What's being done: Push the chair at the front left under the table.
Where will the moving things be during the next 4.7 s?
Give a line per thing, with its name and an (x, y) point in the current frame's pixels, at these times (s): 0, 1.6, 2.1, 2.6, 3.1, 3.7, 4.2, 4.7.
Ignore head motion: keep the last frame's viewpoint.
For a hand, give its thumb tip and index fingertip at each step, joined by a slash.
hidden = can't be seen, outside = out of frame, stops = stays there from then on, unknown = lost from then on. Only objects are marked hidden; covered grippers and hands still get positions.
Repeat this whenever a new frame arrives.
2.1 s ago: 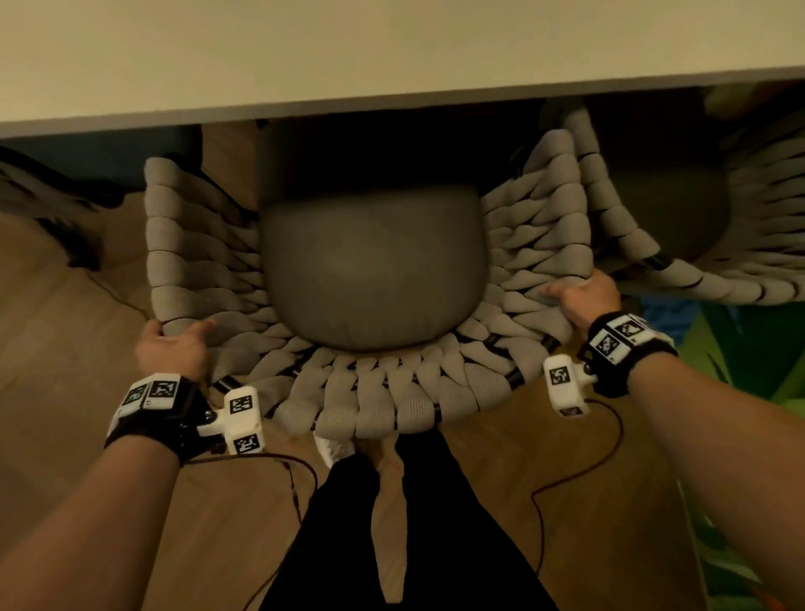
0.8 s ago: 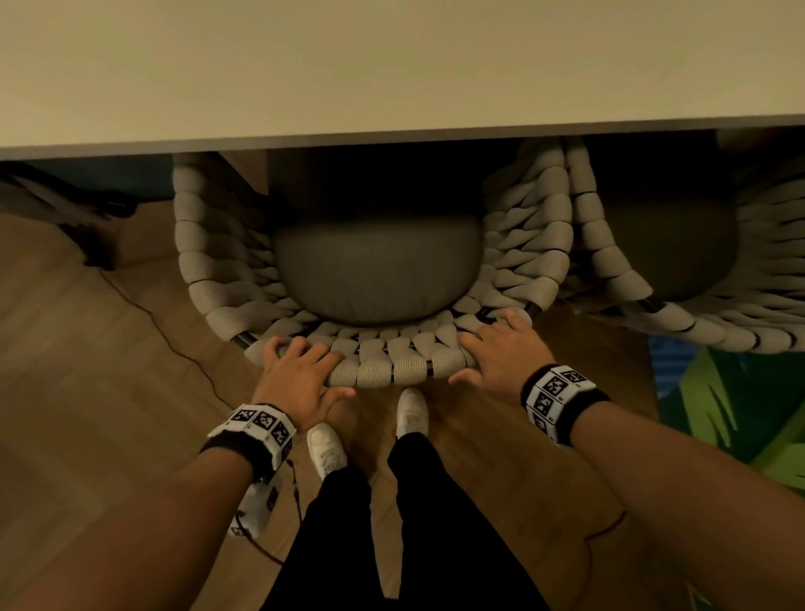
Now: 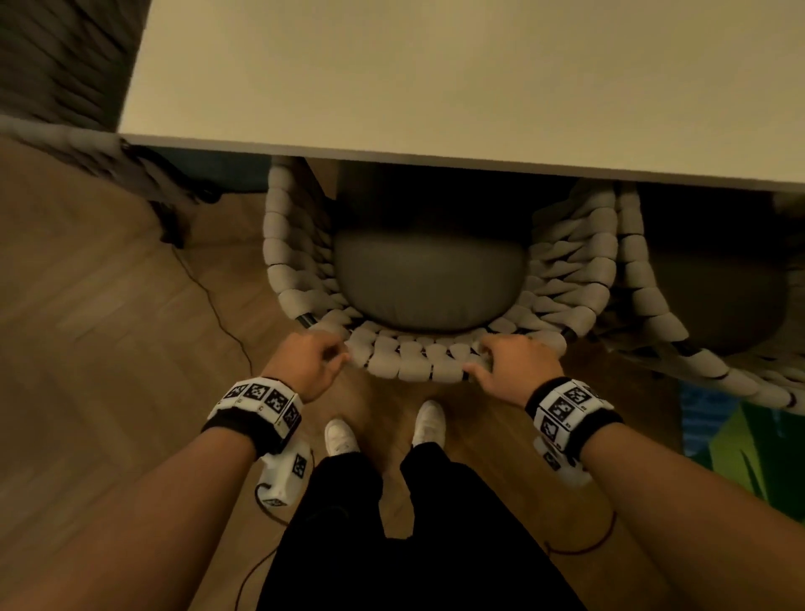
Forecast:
woven chair with green seat: (107, 139) (107, 139) (107, 139) (107, 139) (130, 66) (163, 63) (167, 80) (170, 79)

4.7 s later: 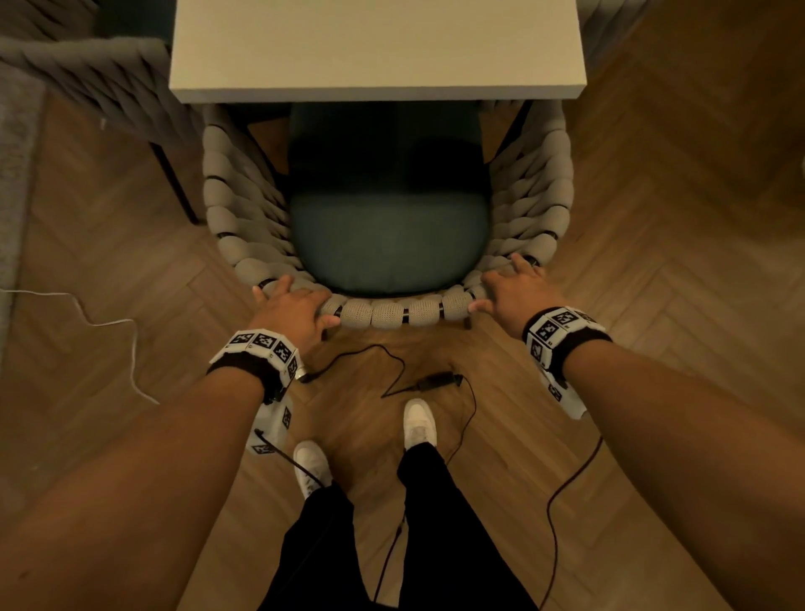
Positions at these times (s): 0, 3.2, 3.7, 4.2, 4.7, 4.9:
woven chair with green seat: (389, 220) outside stops
woven chair with green seat: (111, 69) (111, 69) (145, 16) (144, 12) outside (198, 5)

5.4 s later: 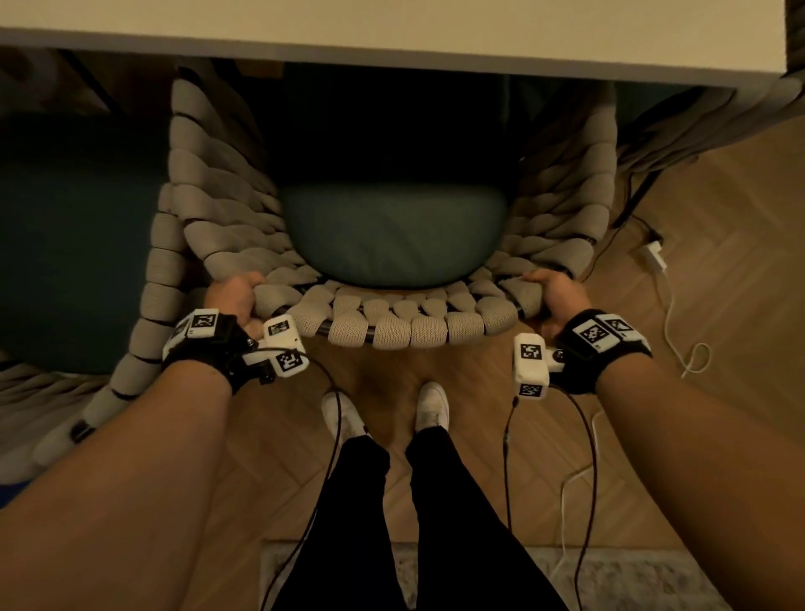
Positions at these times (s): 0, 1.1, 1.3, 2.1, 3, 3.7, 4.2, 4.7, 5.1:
woven chair with green seat: (394, 224) (391, 221) (391, 220) (414, 212) stops
woven chair with green seat: (78, 271) (78, 271) (78, 271) (78, 271) (74, 296) (4, 300) outside outside outside
left hand: (266, 273)/(262, 276) (331, 334)/(328, 301) (327, 333)/(326, 301) outside/(12, 468) outside outside outside outside outside
right hand: (519, 272)/(516, 268) (466, 339)/(478, 313) (467, 335)/(479, 314) (167, 435)/(180, 438) (69, 396)/(129, 400) outside/(57, 388) (35, 302)/(69, 299) (47, 252)/(95, 264) outside/(17, 227)

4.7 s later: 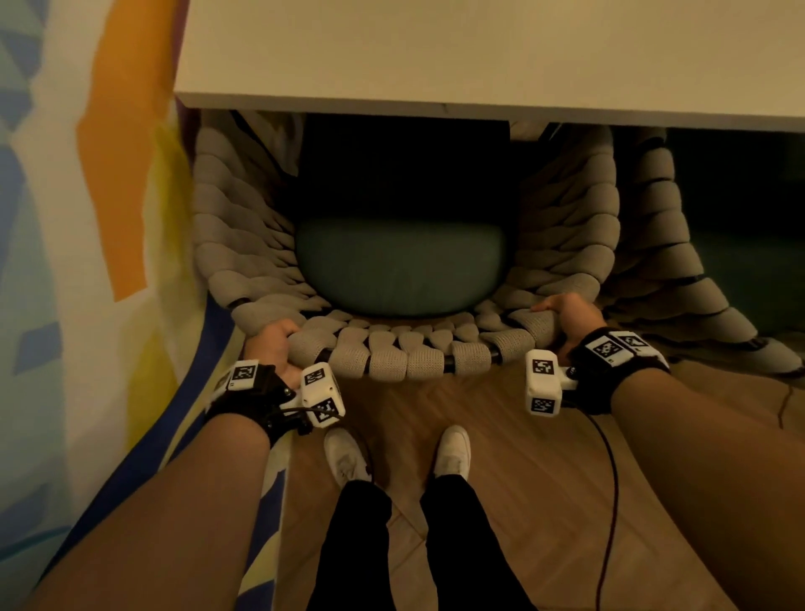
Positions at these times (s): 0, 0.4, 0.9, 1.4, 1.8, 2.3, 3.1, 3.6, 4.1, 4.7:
woven chair with green seat: (723, 265) (723, 265) (723, 265) (723, 265) (753, 276) (707, 284) (679, 287) (667, 279) (690, 274) (654, 275)
woven chair with green seat: (402, 258) (410, 263) (411, 257) (403, 257) (426, 263) (456, 253) stops
left hand: (302, 333)/(309, 335) (333, 357)/(304, 313) (379, 371)/(357, 343) (382, 377)/(365, 337) (640, 320)/(638, 274) (775, 363)/(724, 302) (745, 365)/(688, 314) (748, 348)/(674, 292) (759, 369)/(727, 337) (768, 371)/(716, 310)
right hand: (521, 305)/(538, 316) (543, 330)/(578, 284) (504, 359)/(508, 319) (514, 361)/(519, 320) (769, 372)/(764, 325) outside outside outside outside outside

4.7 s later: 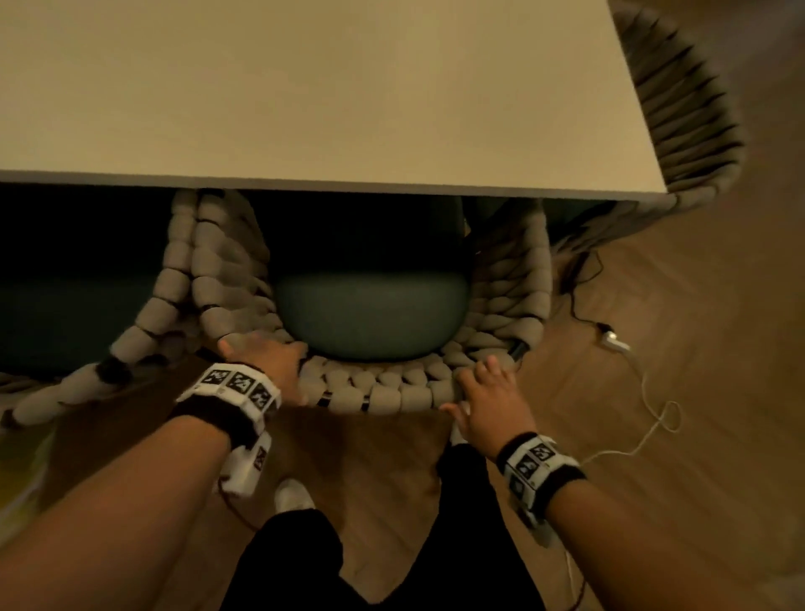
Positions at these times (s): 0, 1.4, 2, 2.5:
woven chair with green seat: (673, 145) (683, 150) (659, 167) (659, 167)
woven chair with green seat: (374, 309) (467, 272) (460, 277) (439, 290)
left hand: (313, 397)/(304, 344) (545, 312)/(519, 257) (556, 318)/(518, 279) (452, 403)/(435, 374)
right hand: (444, 406)/(459, 382) (641, 212)/(649, 204) (639, 241)/(638, 233) (506, 382)/(491, 367)

